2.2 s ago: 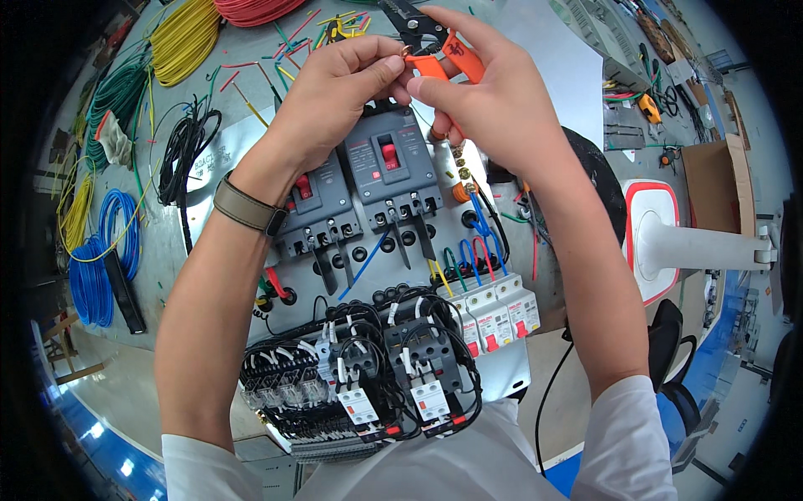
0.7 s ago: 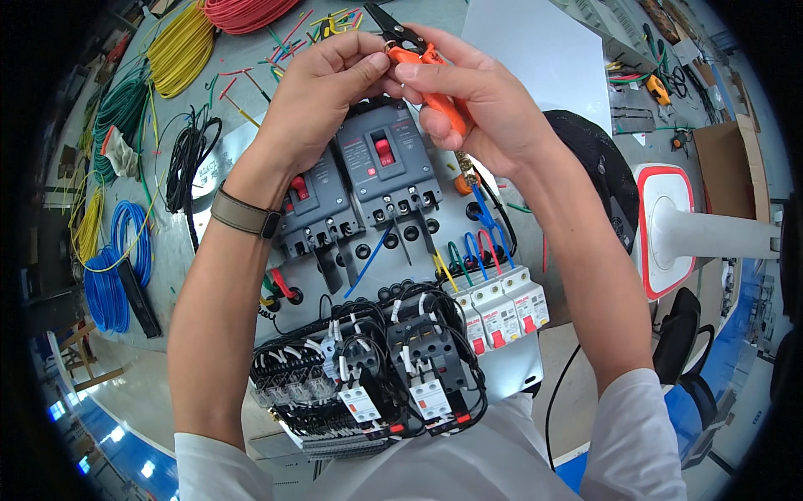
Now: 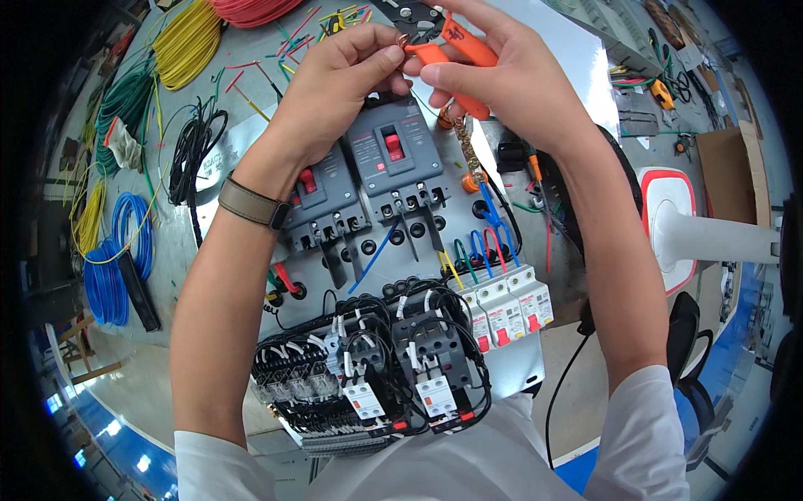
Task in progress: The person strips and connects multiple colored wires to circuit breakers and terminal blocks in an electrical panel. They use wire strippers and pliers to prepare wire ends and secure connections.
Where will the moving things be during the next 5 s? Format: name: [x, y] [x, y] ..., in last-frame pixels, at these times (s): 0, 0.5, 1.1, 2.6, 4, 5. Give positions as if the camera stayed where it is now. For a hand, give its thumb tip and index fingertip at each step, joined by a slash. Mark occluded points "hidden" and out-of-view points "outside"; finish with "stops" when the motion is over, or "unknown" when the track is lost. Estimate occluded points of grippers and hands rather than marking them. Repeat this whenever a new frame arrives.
orange-handled wire stripper: [434, 43] [387, 56] [393, 72] [423, 120] [423, 118] [412, 124]
short red wire with looped copper end: [403, 43] [401, 39] [400, 35] [377, 48] [377, 46] [389, 45]
left hand: [400, 51]/[415, 50] [392, 57]/[404, 50] [392, 58]/[407, 41] [369, 56]/[393, 51] [365, 58]/[395, 53] [355, 33]/[401, 41]
right hand: [434, 71]/[420, 10] [424, 92]/[410, 20] [402, 96]/[413, 39] [450, 76]/[374, 128] [446, 72]/[373, 122] [402, 98]/[357, 126]

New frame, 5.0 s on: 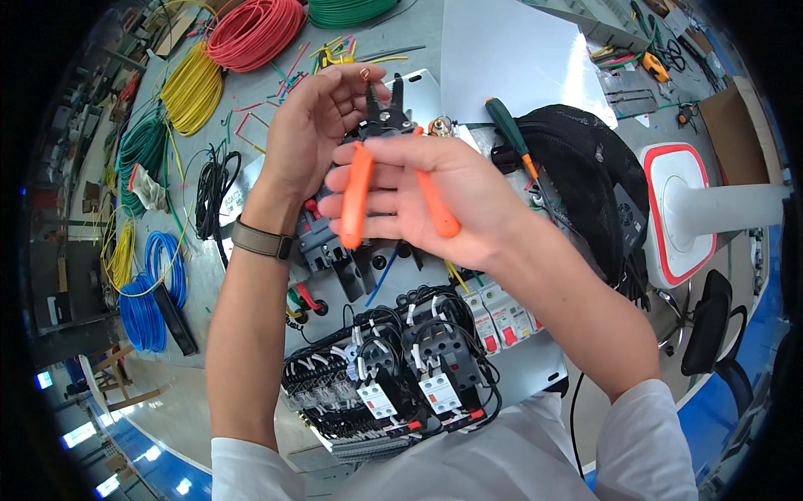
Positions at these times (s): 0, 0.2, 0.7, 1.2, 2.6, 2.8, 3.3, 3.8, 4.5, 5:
orange-handled wire stripper: [390, 148] [365, 138] [358, 125] stops
short red wire with looped copper end: [365, 76] [373, 78] hidden hidden hidden hidden hidden hidden [381, 87] [381, 87]
left hand: [332, 72]/[376, 70] [335, 66]/[385, 70] [323, 57]/[391, 75] [317, 66]/[387, 78] [336, 83]/[382, 81] [340, 101]/[390, 84] [342, 102]/[391, 83] [342, 98]/[392, 83] [341, 87]/[392, 83] [345, 88]/[387, 81]
right hand: [375, 128]/[345, 158] [340, 143]/[324, 148] [329, 121]/[315, 123] [338, 112]/[314, 113] [337, 122]/[315, 123] [335, 128]/[315, 126] [336, 125]/[316, 123] [334, 122]/[315, 121] [337, 113]/[316, 123] [344, 112]/[320, 124]

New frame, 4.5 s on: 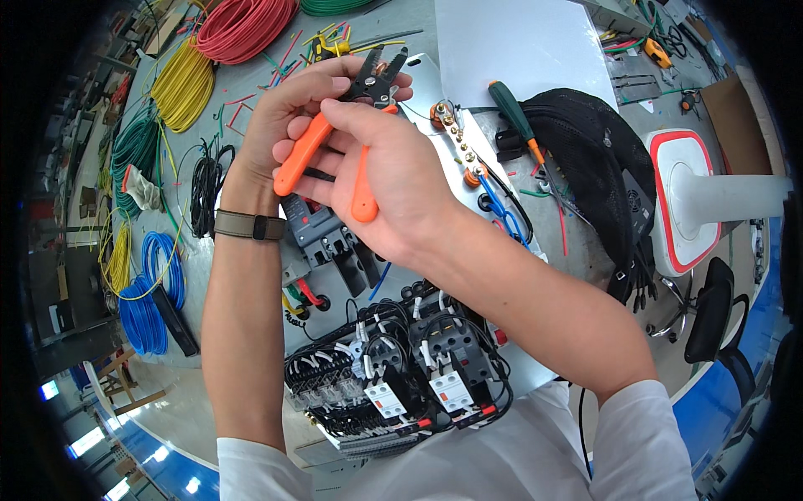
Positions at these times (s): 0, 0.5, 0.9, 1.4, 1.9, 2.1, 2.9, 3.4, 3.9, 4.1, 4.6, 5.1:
orange-handled wire stripper: [358, 109] [358, 109] [362, 109] [365, 110] [355, 105] [357, 111] [418, 133] [419, 128] [407, 138] [408, 138] [422, 137] [470, 151]
short red wire with looped copper end: [379, 70] [380, 71] [384, 70] [382, 69] [380, 69] [380, 67] [364, 66] [361, 65] [358, 69] [359, 68] [359, 65] [357, 61]
left hand: [337, 72]/[390, 66] [341, 72]/[385, 64] [343, 72]/[386, 64] [338, 73]/[385, 69] [331, 68]/[383, 63] [328, 67]/[385, 62] [342, 63]/[380, 58] [338, 61]/[377, 58] [342, 66]/[376, 61] [342, 65]/[375, 61] [339, 63]/[370, 55] [346, 63]/[367, 59]
right hand: [334, 99]/[312, 110] [341, 97]/[316, 110] [345, 87]/[326, 111] [340, 95]/[329, 120] [347, 85]/[312, 105] [354, 90]/[310, 110] [413, 102]/[397, 158] [409, 95]/[384, 151] [392, 110]/[391, 168] [388, 117]/[395, 167] [407, 108]/[402, 169] [469, 119]/[438, 174]

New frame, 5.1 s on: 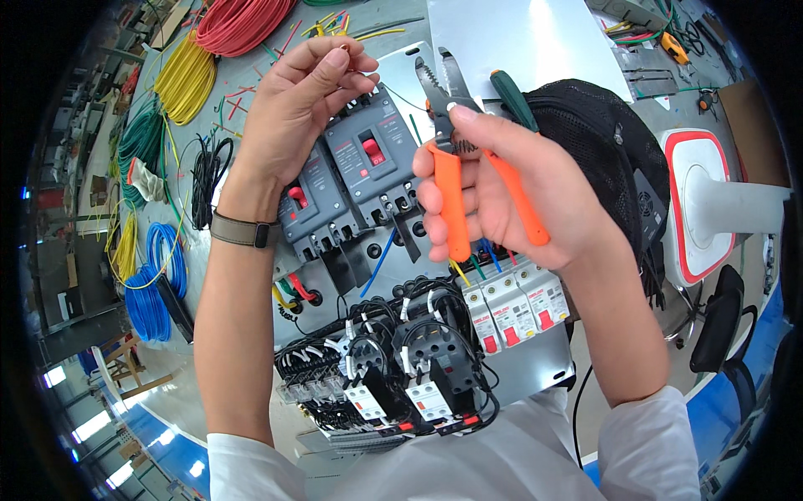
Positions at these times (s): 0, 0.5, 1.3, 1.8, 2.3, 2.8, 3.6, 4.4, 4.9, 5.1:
orange-handled wire stripper: [462, 145] [464, 148] [487, 121] [507, 69] [462, 19] [393, 4] [372, 10] [356, 24] [368, 25] [375, 24]
short red wire with looped copper end: [345, 51] [357, 59] [377, 73] stops
short green wire: hidden hidden [341, 75] [355, 35] [362, 38] [371, 33] stops
left hand: [334, 53]/[359, 48] [349, 48]/[371, 52] [340, 105]/[332, 72] [357, 47]/[363, 50] [365, 51]/[383, 45] [368, 51]/[385, 42] [370, 43]/[382, 32] stops
right hand: [461, 111]/[427, 170] [459, 127]/[427, 171] [477, 108]/[444, 142] [525, 27]/[459, 69] outside/[423, 31] outside/[394, 17] [374, 26]/[383, 13] [373, 42]/[373, 28] [368, 36]/[376, 44] [377, 29]/[384, 47]

